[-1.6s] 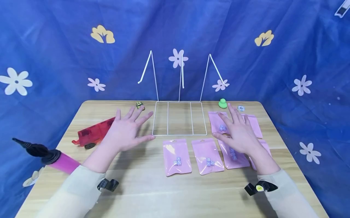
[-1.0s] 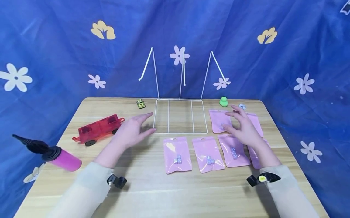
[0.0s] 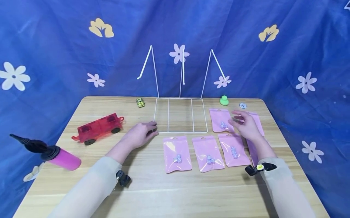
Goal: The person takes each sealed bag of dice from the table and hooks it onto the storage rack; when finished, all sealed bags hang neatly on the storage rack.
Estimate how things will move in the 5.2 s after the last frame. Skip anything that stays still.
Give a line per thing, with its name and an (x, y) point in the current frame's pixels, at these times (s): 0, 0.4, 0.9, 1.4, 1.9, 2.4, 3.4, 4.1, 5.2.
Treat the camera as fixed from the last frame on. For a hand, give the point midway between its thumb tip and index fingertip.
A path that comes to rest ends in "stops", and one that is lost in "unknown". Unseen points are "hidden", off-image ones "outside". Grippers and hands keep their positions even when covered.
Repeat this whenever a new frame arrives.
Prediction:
pink sealed bag of dice: (221, 121) (221, 121) (221, 121) (220, 120) (220, 119) (221, 117) (228, 110) (228, 104) (223, 97)
right hand: (222, 116) (221, 117) (221, 118) (219, 118) (221, 118) (221, 118) (229, 115) (228, 110) (223, 103)

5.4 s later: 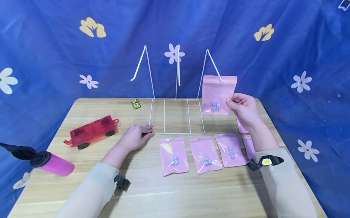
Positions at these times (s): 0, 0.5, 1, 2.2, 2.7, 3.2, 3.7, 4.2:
pink sealed bag of dice: (219, 95) (215, 87) (212, 81) (209, 72) stops
pink sealed bag of dice: (242, 127) (242, 127) (242, 127) (242, 127) (242, 127) (242, 127) (242, 127) (248, 120)
right hand: (218, 100) (214, 92) (211, 85) (218, 83) (234, 97) (246, 108) (249, 119) (248, 124)

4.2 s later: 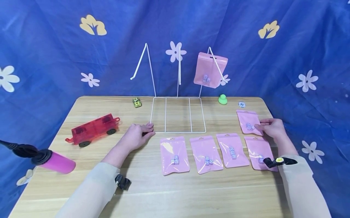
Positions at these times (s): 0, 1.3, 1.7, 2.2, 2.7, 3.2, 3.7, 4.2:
pink sealed bag of dice: (249, 122) (252, 111) (252, 108) (250, 105) (248, 104) (233, 102) (201, 105) (184, 104)
right hand: (250, 124) (250, 115) (250, 111) (248, 108) (245, 109) (231, 108) (202, 110) (187, 109)

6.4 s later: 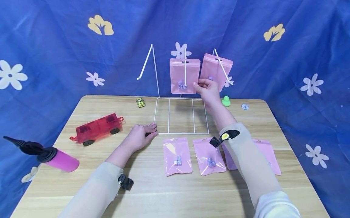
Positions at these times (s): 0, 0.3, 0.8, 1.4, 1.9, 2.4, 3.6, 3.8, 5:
pink sealed bag of dice: (267, 156) (267, 156) (267, 156) (267, 156) (267, 156) (265, 155) (267, 143) (269, 139) (222, 119)
right hand: (185, 82) (192, 92) (215, 113) (250, 129) (263, 141) (263, 152) (270, 141) (271, 134) (222, 114)

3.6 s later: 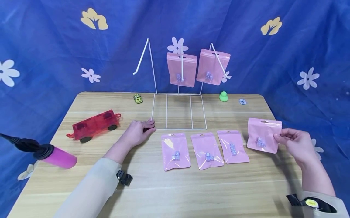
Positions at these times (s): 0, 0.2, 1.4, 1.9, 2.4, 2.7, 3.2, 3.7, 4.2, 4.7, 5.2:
pink sealed bag of dice: (264, 135) (264, 129) (217, 111) (194, 108) (179, 107) (168, 106) (151, 102) (140, 97) (138, 93) (139, 92) (142, 82)
right hand: (267, 136) (267, 129) (219, 110) (197, 106) (182, 105) (173, 104) (156, 99) (145, 95) (142, 91) (142, 90) (144, 81)

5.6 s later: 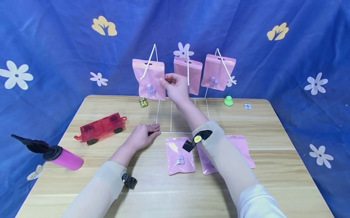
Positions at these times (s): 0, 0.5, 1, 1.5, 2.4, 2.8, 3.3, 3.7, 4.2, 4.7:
pink sealed bag of dice: (150, 79) (151, 75) stops
pink sealed bag of dice: (241, 149) (241, 149) (241, 149) (241, 149) (241, 149) (241, 149) (241, 149) (241, 149) (246, 154) (244, 154)
right hand: (151, 79) (152, 75) (154, 74) (161, 88) (202, 118) (220, 126) (235, 134) (241, 141) (238, 146) (237, 146)

